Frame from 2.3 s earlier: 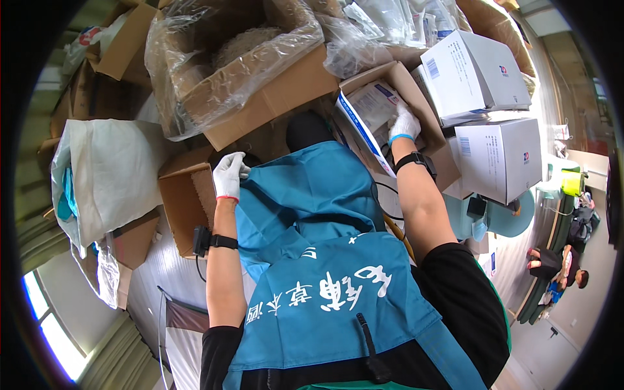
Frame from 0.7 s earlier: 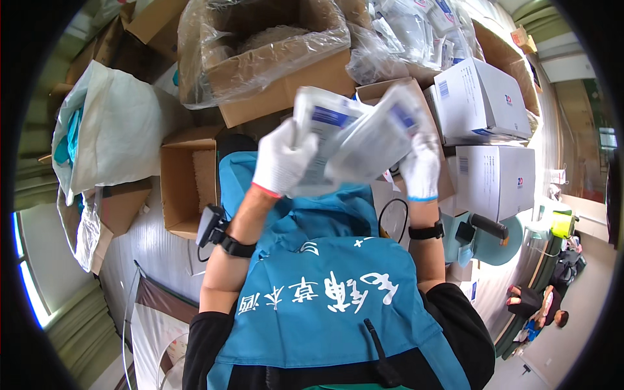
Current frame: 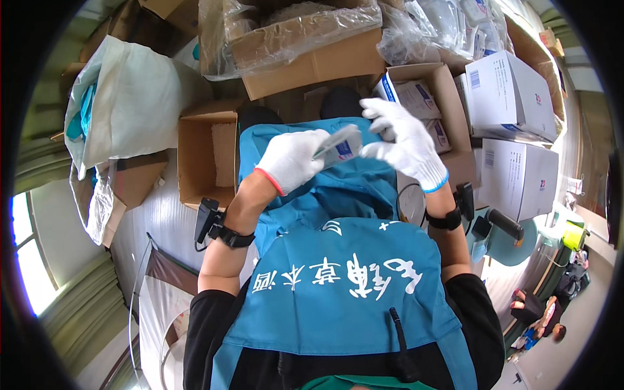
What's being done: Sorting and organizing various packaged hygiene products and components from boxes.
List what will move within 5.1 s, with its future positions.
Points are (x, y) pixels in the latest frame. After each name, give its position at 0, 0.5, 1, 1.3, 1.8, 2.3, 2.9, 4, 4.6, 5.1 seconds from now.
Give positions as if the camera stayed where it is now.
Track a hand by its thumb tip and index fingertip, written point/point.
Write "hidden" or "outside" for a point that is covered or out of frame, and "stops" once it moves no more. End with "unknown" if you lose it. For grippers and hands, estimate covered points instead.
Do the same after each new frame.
stack of white plastic mask packets: (336, 146) (327, 133) (340, 171) (351, 181) (348, 182) (288, 127) (278, 142) (279, 120) (315, 171) (329, 136)
black-handled scissors: hidden hidden hidden hidden hidden (408, 156) (325, 160) hidden hidden (417, 136)
left hand: (324, 154)/(322, 147) (246, 126)/(232, 98) (340, 171)/(333, 152) (344, 186)/(333, 183) (331, 188)/(327, 183) (284, 136)/(280, 129) (296, 145)/(290, 137) (280, 129)/(273, 130) (321, 139)/(321, 139) (318, 130)/(308, 142)
right hand: (373, 143)/(372, 111) (381, 123)/(382, 125) (355, 165)/(353, 156) (405, 129)/(406, 122) (418, 134)/(432, 133) (406, 149)/(397, 141) (322, 157)/(311, 161) (426, 125)/(427, 121) (314, 126)/(313, 123) (331, 73)/(328, 82)

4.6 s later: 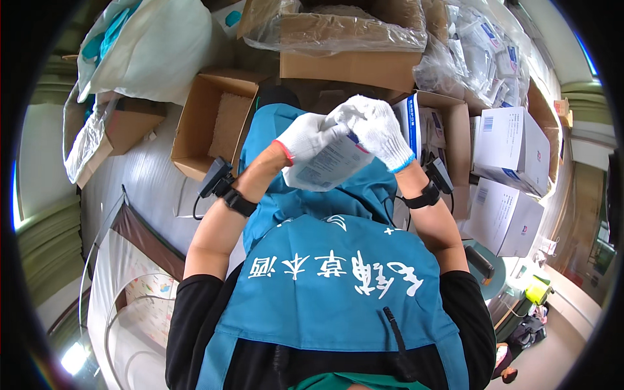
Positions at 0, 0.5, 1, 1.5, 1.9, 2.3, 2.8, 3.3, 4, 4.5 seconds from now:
stack of white plastic mask packets: (330, 161) (349, 132) (315, 109) (322, 98) (340, 103) (330, 118) (326, 126) (328, 125) (324, 122) (331, 120)
stack of teal face masks: hidden hidden hidden hidden (336, 106) (318, 112) (301, 112) (243, 182) (262, 175) (249, 198)
left hand: (343, 132)/(341, 133) (347, 122)/(334, 130) (258, 82)/(278, 88) (276, 97)/(287, 88) (280, 106)/(285, 87) (289, 112)/(294, 95) (276, 100)/(275, 97) (257, 119)/(265, 112) (271, 120)/(274, 108) (264, 141)/(272, 135)
right hand: (343, 118)/(341, 115) (364, 76)/(359, 83) (362, 104)/(344, 102) (353, 115)/(343, 112) (372, 110)/(360, 98) (363, 118)/(354, 114) (364, 123)/(357, 119) (369, 123)/(361, 119) (365, 124)/(359, 121) (376, 125)/(371, 120)

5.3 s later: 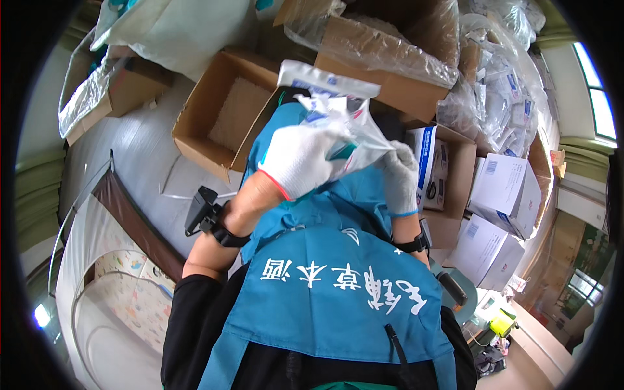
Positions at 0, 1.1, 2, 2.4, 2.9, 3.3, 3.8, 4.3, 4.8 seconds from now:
stack of white plastic mask packets: (351, 127) (370, 15) stops
stack of teal face masks: (336, 154) (298, 111) (301, 113) (312, 108) (361, 75) (337, 70) (301, 96) (285, 130) (285, 117)
bundle of white elastic ear straps: hidden (347, 140) hidden hidden (348, 121) (351, 134) (288, 144) (352, 191) (341, 118)
left hand: (338, 162)/(344, 144) (264, 121)/(265, 118) (270, 65)/(297, 75) (274, 70)/(293, 74) (345, 72)/(340, 74) (315, 66)/(320, 70) (289, 62)/(282, 79) (281, 106)/(273, 111) (309, 117)/(306, 131)
right hand: (388, 152)/(386, 146) (358, 96)/(360, 66) (317, 148)/(324, 108) (322, 130)/(331, 105) (374, 93)/(371, 79) (355, 111)/(347, 110) (283, 132)/(284, 159) (356, 196)/(352, 208) (332, 134)/(337, 98)

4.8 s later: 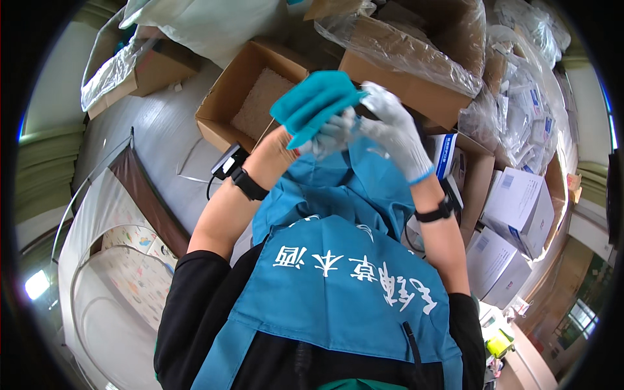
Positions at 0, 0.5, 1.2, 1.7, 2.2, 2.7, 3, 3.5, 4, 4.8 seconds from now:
stack of teal face masks: (314, 102) (359, 98) (334, 86) (312, 123) (301, 118) (342, 122) (289, 12) outside hidden hidden
bundle of white elastic ear straps: (369, 112) (385, 146) (323, 150) (311, 156) (412, 191) (360, 164) (366, 156) (372, 169) (402, 138) (448, 148)
left hand: (338, 106)/(333, 119) (346, 85)/(345, 82) (315, 68)/(315, 67) (293, 94)/(296, 107) (287, 87)/(290, 103) (327, 93)/(330, 96) (263, 23)/(261, 22) outside outside (415, 135)/(407, 146)
right hand: (359, 126)/(367, 92) (376, 110)/(376, 104) (322, 112)/(316, 120) (304, 149)/(302, 164) (417, 172)/(413, 177) (351, 138)/(351, 138) (376, 132)/(368, 136) (380, 154)/(373, 156) (401, 144)/(405, 122) (485, 116)/(474, 114)

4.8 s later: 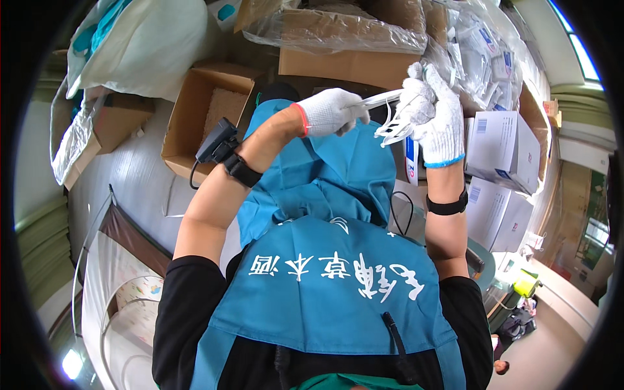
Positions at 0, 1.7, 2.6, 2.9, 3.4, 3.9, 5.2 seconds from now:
bundle of white elastic ear straps: (402, 112) (328, 123) (381, 256) (367, 233) (375, 91) (388, 109) (346, 177)
left hand: (365, 110)/(362, 124) (322, 156)/(330, 155) (299, 283)/(286, 272) (231, 256)/(229, 253) (215, 122)/(203, 109) (340, 130)/(354, 129) (341, 196)/(331, 197)
right hand: (430, 68)/(416, 69) (316, 143)/(313, 135) (388, 289)/(396, 281) (398, 265)/(388, 254) (396, 45)/(403, 62) (410, 64)/(418, 81) (343, 187)/(344, 187)

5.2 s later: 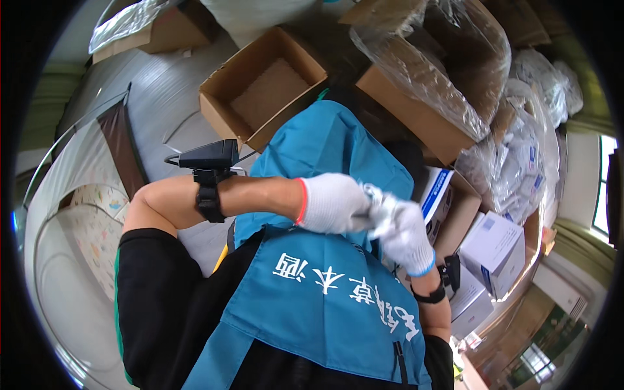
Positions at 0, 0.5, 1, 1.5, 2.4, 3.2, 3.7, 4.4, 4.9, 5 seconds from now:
bundle of white elastic ear straps: (381, 210) (393, 298) (422, 236) (425, 177) (396, 144) (450, 78) (448, 66) hidden hidden hidden
left hand: (370, 224)/(357, 219) (335, 312)/(316, 286) (222, 53)/(222, 63) (398, 199)/(421, 144) (391, 139)/(396, 132) (456, 57)/(463, 67) (416, 4)/outside (408, 13)/(406, 1) stops
right hand: (374, 217)/(374, 217) (374, 323)/(392, 314) (419, 236)/(410, 229) (443, 160)/(425, 167) (413, 151)/(395, 133) (459, 71)/(462, 55) (448, 72)/(447, 68) (426, 59)/(429, 58) (421, 53)/(423, 53) (421, 52)/(423, 52)

